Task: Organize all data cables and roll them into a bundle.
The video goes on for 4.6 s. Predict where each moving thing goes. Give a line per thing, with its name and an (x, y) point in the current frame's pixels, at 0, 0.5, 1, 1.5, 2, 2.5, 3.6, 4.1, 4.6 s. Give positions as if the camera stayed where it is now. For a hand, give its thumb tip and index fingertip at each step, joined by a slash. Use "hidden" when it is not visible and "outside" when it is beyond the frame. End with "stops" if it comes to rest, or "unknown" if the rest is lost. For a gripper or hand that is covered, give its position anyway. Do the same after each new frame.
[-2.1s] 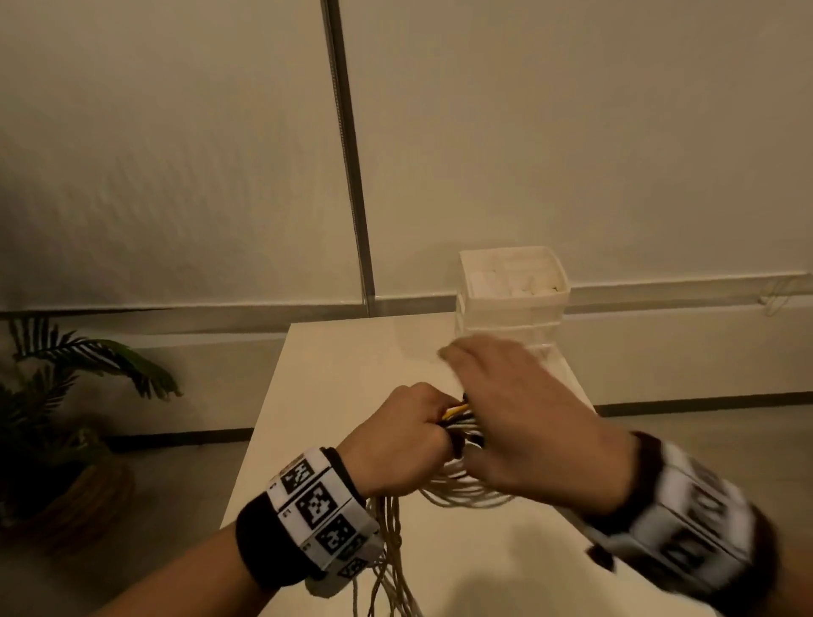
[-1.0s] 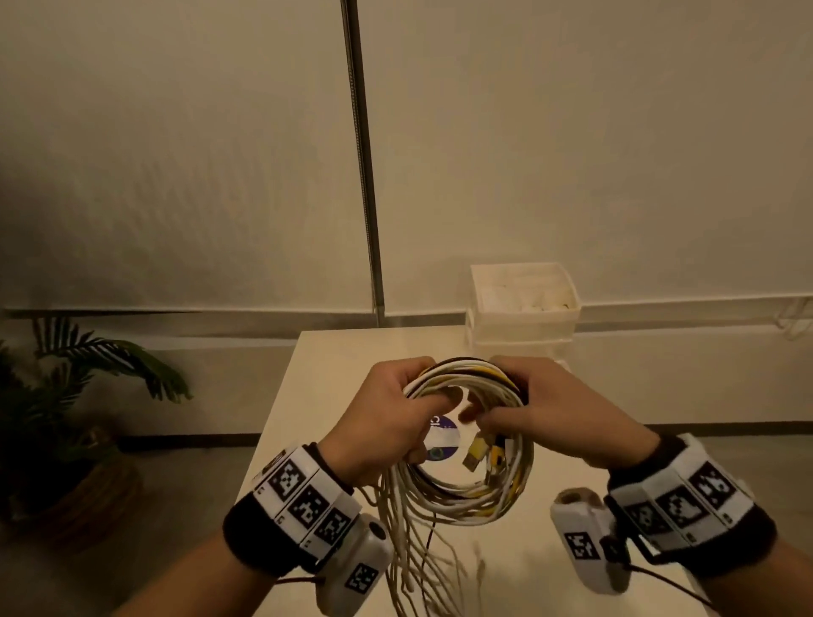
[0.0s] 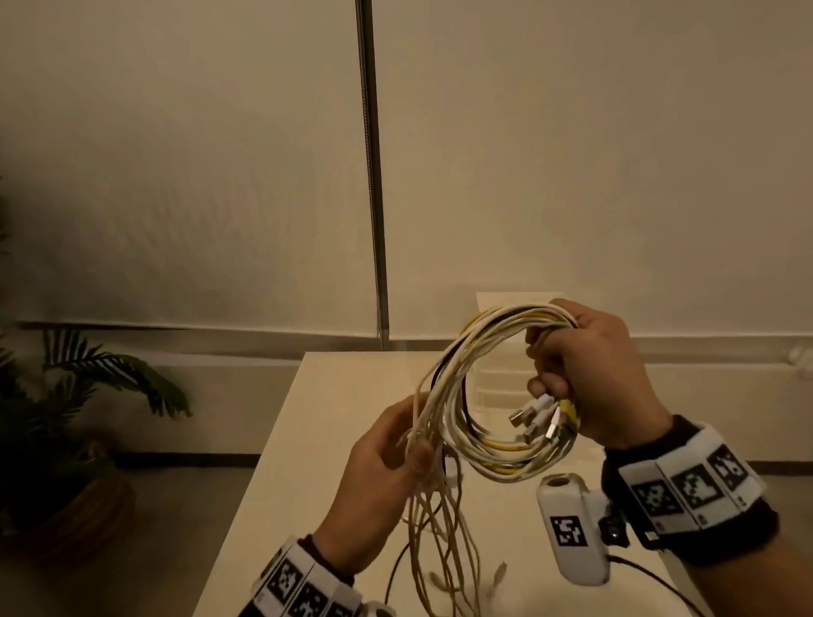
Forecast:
bundle of white, yellow and black data cables: (493, 394) (505, 365) (511, 346) (528, 333) (521, 351) (511, 358) (518, 364) (577, 331) (527, 344)
left hand: (441, 442)/(438, 402) (400, 386)/(383, 378) (475, 425)/(448, 424) (450, 455)/(445, 470) (379, 534)/(370, 555) (438, 471)/(449, 499) (429, 440)/(431, 459) (371, 599)/outside (417, 563)/(372, 381)
right hand: (541, 358)/(531, 347) (555, 321)/(537, 315) (561, 309)/(548, 296) (590, 301)/(586, 282) (576, 314)/(568, 302) (561, 324)/(546, 309) (569, 333)/(554, 322) (633, 298)/(620, 285) (563, 288)/(561, 290)

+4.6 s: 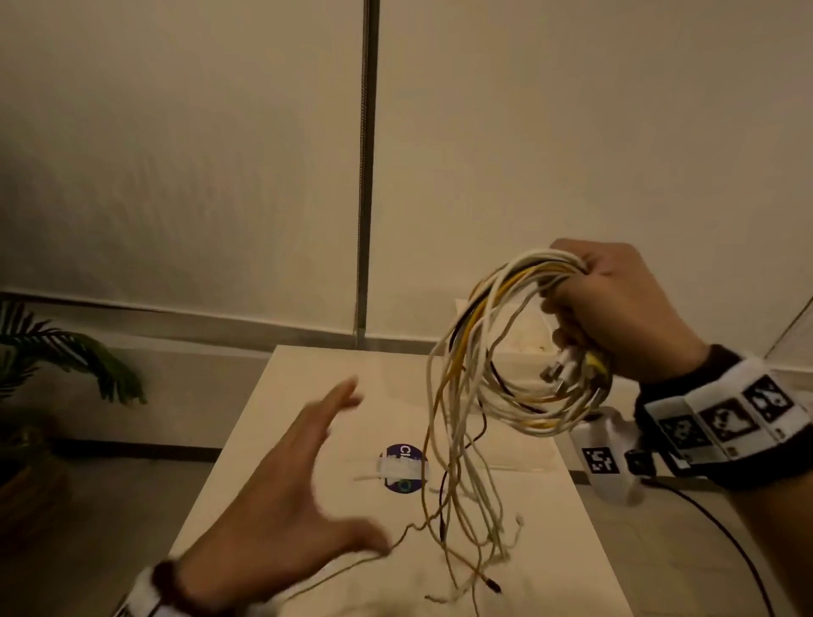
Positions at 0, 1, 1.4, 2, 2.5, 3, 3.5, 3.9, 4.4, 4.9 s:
bundle of white, yellow and black data cables: (518, 350) (496, 357) (494, 392) (516, 400) (509, 373) (504, 378) (502, 389) (492, 394) (488, 393) (482, 405)
left hand: (403, 558)/(366, 376) (485, 360)/(479, 354) (471, 377)/(475, 342) (524, 385)/(508, 381) (511, 417)/(502, 401) (520, 441)/(488, 380) (526, 457)/(491, 380) (453, 370)/(484, 387) (453, 367)/(468, 388) (463, 365)/(464, 385)
right hand: (556, 300)/(555, 301) (530, 321)/(535, 317) (532, 368)/(532, 360) (543, 359)/(542, 353) (554, 348)/(556, 326) (537, 361)/(547, 347) (533, 372)/(534, 359) (520, 379)/(526, 371) (514, 380)/(517, 363) (479, 363)/(489, 367)

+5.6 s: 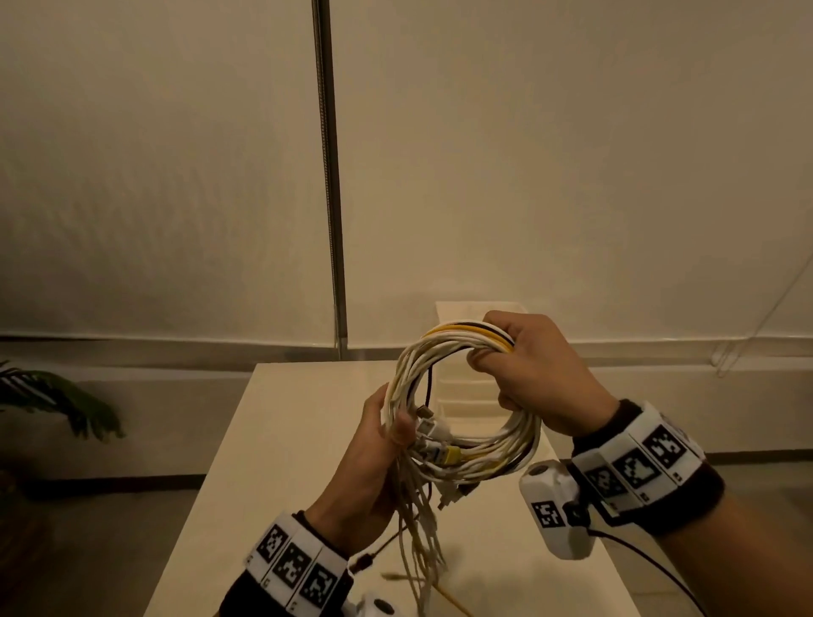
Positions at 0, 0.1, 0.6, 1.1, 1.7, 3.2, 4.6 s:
bundle of white, yellow and black data cables: (462, 405) (463, 397) (466, 390) (462, 395) (461, 418) (445, 498) (444, 480)
left hand: (418, 413)/(420, 394) (416, 416)/(427, 399) (451, 440)/(446, 390) (471, 456)/(469, 401) (470, 446)/(438, 401) (438, 473)/(450, 414) (430, 457)/(443, 426)
right hand: (473, 354)/(480, 359) (474, 347)/(481, 354) (480, 342)/(481, 346) (478, 350)/(477, 351) (493, 386)/(492, 387) (458, 472)/(437, 445) (452, 479)/(436, 412)

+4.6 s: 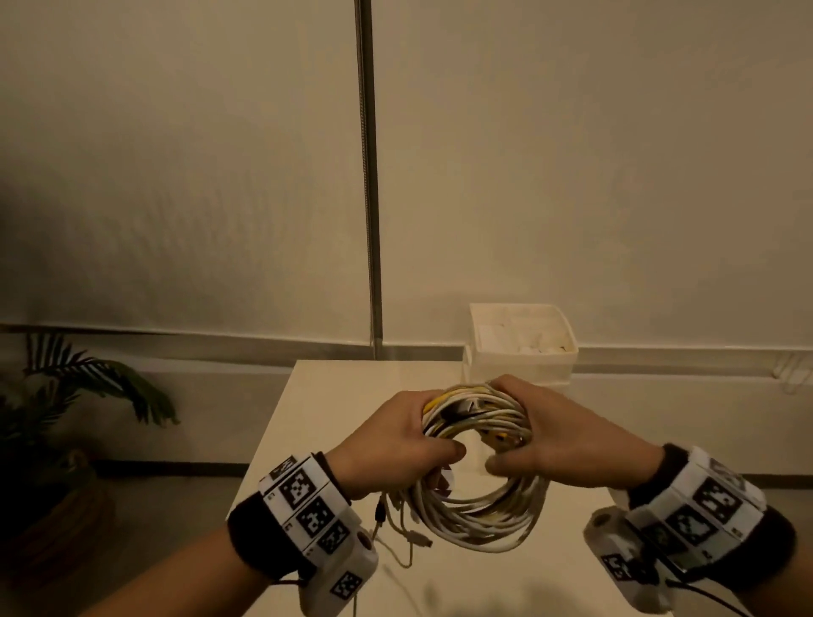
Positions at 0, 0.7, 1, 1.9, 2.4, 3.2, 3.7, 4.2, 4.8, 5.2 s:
bundle of white, yellow and black data cables: (474, 467) (470, 454) (478, 448) (480, 411) (475, 412) (469, 410) (481, 386) (482, 375) (493, 386) (495, 380)
left hand: (461, 445)/(474, 417) (467, 427)/(486, 383) (472, 426)/(475, 391) (460, 382)/(458, 366) (482, 378)/(490, 349) (476, 366)/(470, 366) (481, 365)/(465, 330) (477, 390)/(449, 351) (474, 368)/(457, 351) (479, 359)/(463, 332)
right hand: (482, 466)/(468, 403) (462, 419)/(450, 398) (468, 408)/(471, 397) (494, 412)/(490, 383) (486, 370)/(484, 361) (498, 404)/(496, 366) (513, 359)/(515, 348) (519, 356)/(522, 341) (516, 382)/(522, 369) (512, 376)/(520, 306)

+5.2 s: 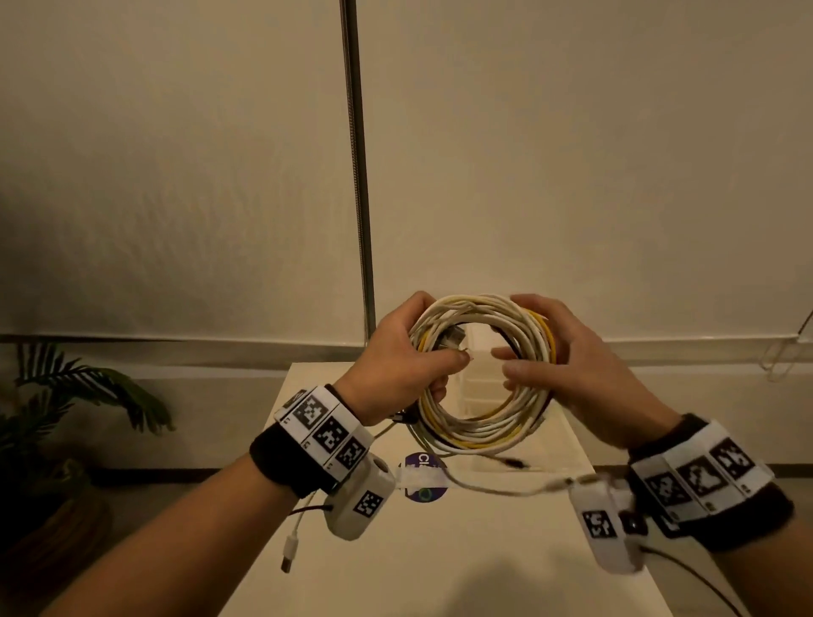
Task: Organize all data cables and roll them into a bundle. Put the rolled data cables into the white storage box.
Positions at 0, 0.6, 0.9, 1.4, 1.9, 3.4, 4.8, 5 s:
bundle of white, yellow and black data cables: (481, 375) (472, 389) (470, 382) (463, 382) (447, 410) (480, 538) (519, 441) (513, 439)
left hand: (466, 355)/(450, 330) (466, 346)/(449, 316) (346, 290)/(425, 327) (442, 390)/(436, 331) (435, 364)/(443, 303) (452, 464)/(458, 474) (503, 424)/(502, 420) (497, 421)/(492, 410)
right hand: (496, 371)/(505, 303) (487, 330)/(483, 337) (506, 339)/(497, 342) (501, 371)/(488, 359) (435, 370)/(436, 316) (508, 482)/(496, 475) (529, 430)/(532, 434) (532, 418)/(528, 423)

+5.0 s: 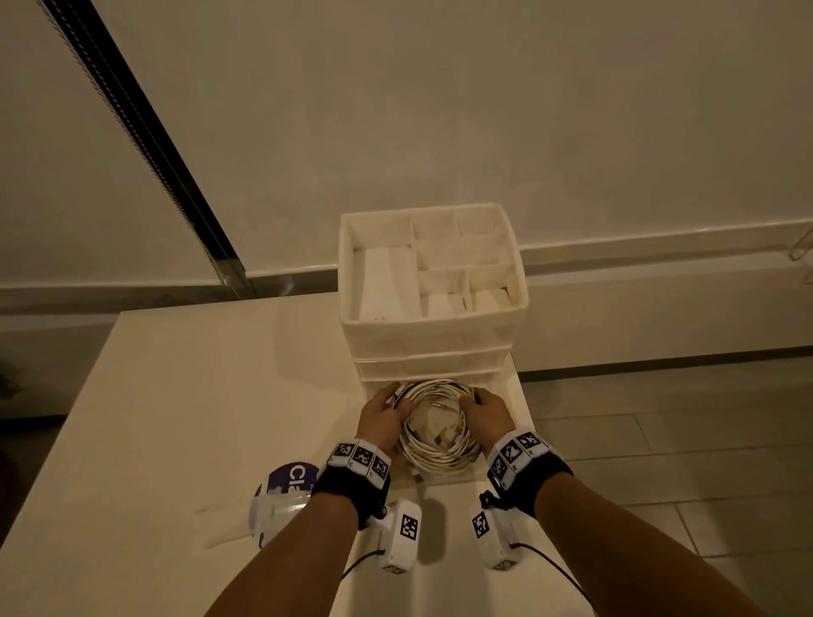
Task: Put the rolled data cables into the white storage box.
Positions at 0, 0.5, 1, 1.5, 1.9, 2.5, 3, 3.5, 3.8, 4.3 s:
clear plastic storage box drawer: (436, 435) (436, 435) (436, 435) (436, 435) (436, 435) (436, 435) (432, 419) (434, 412) (435, 409) (428, 395)
left hand: (411, 407)/(406, 385) (413, 451)/(399, 402) (411, 452)/(408, 396) (367, 428)/(345, 365) (363, 481)/(354, 367) (371, 476)/(357, 369) (373, 469)/(354, 359) (371, 465)/(353, 357) (385, 469)/(358, 358) (385, 428)/(360, 351)
right hand: (464, 398)/(460, 400) (475, 433)/(470, 399) (456, 447)/(463, 400) (509, 413)/(513, 347) (511, 477)/(493, 365) (507, 464)/(487, 356) (504, 459)/(478, 366) (505, 443)/(495, 343) (493, 442)/(488, 340) (481, 416)/(492, 333)

